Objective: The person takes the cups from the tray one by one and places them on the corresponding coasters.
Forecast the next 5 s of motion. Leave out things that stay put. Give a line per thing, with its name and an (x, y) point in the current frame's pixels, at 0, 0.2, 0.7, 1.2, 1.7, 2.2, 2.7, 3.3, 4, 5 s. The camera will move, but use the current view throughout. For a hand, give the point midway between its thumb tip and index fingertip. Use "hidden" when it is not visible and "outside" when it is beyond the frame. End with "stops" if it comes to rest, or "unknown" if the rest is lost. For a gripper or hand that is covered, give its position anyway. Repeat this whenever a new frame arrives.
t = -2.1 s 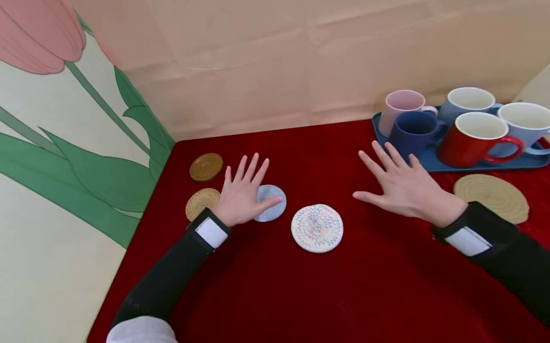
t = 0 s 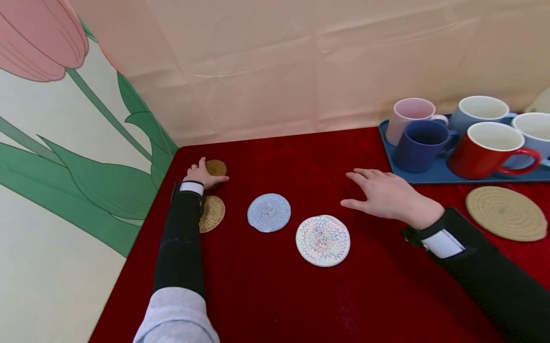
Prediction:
brown wooden coaster: (211, 172) (210, 172) (212, 172) (218, 172) (238, 168) (260, 169) (282, 169) (284, 171) (284, 172) (311, 163)
left hand: (229, 167) (230, 167) (230, 168) (237, 167) (258, 165) (281, 167) (304, 169) (276, 169) unknown

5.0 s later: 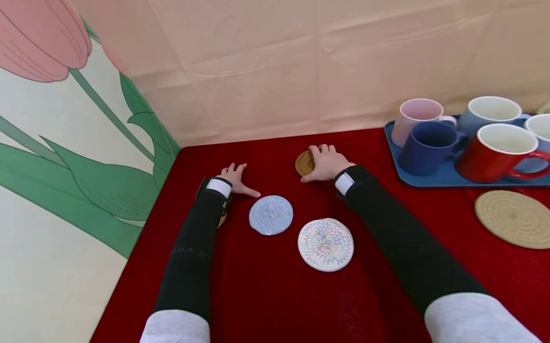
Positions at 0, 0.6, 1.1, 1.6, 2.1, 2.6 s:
brown wooden coaster: (315, 164) (339, 156) (351, 152) (357, 150) stops
right hand: (321, 163) (346, 156) (358, 153) (364, 152) (360, 149) (350, 171)

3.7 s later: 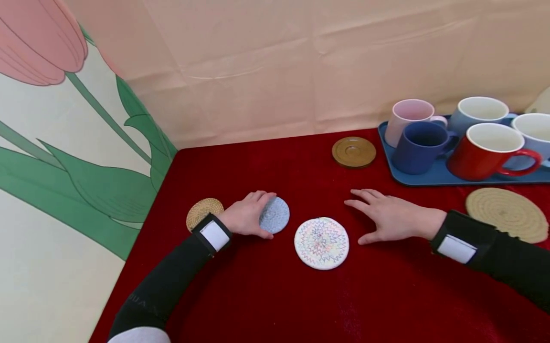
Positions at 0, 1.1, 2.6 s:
light blue woven coaster: (268, 215) (279, 202) (300, 172)
left hand: (289, 215) (298, 202) (318, 170)

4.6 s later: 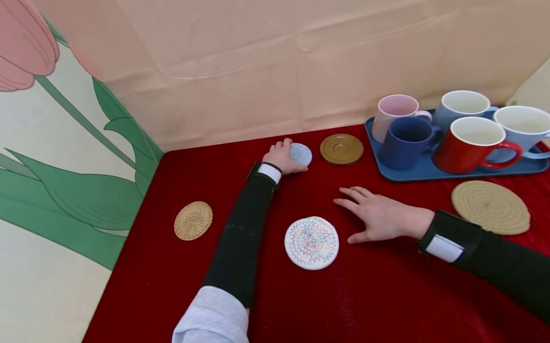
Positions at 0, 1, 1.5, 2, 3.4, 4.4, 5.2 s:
small tan wicker coaster: (193, 220) (193, 220) (193, 220) (193, 220) (194, 217) (217, 201) (238, 183)
left hand: (312, 155) (273, 184) (242, 201) (218, 213) (216, 212) (238, 197) (258, 180)

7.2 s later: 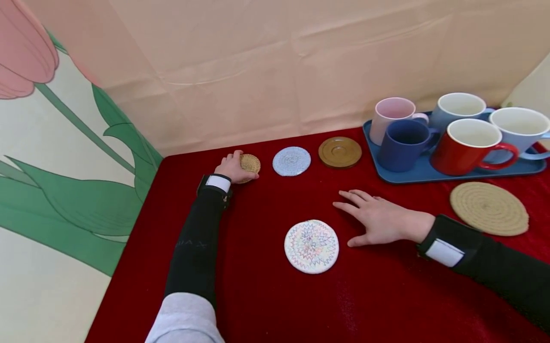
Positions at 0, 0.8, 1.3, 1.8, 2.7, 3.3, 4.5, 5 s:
white multicolor woven coaster: (311, 247) (311, 247) (311, 247) (311, 247) (311, 245) (305, 244) (262, 224) (252, 220)
left hand: (264, 164) (273, 195) (329, 238) (341, 248) (339, 249) (333, 248) (289, 224) (278, 220)

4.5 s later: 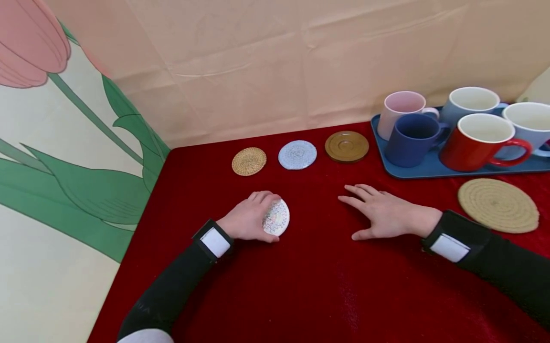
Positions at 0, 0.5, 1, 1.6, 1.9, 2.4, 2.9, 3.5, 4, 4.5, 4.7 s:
white multicolor woven coaster: (267, 217) (257, 213) (247, 209) stops
left hand: (294, 218) (283, 213) (273, 207) (270, 206) (270, 206) (271, 205) (271, 206) (293, 207) (303, 224) stops

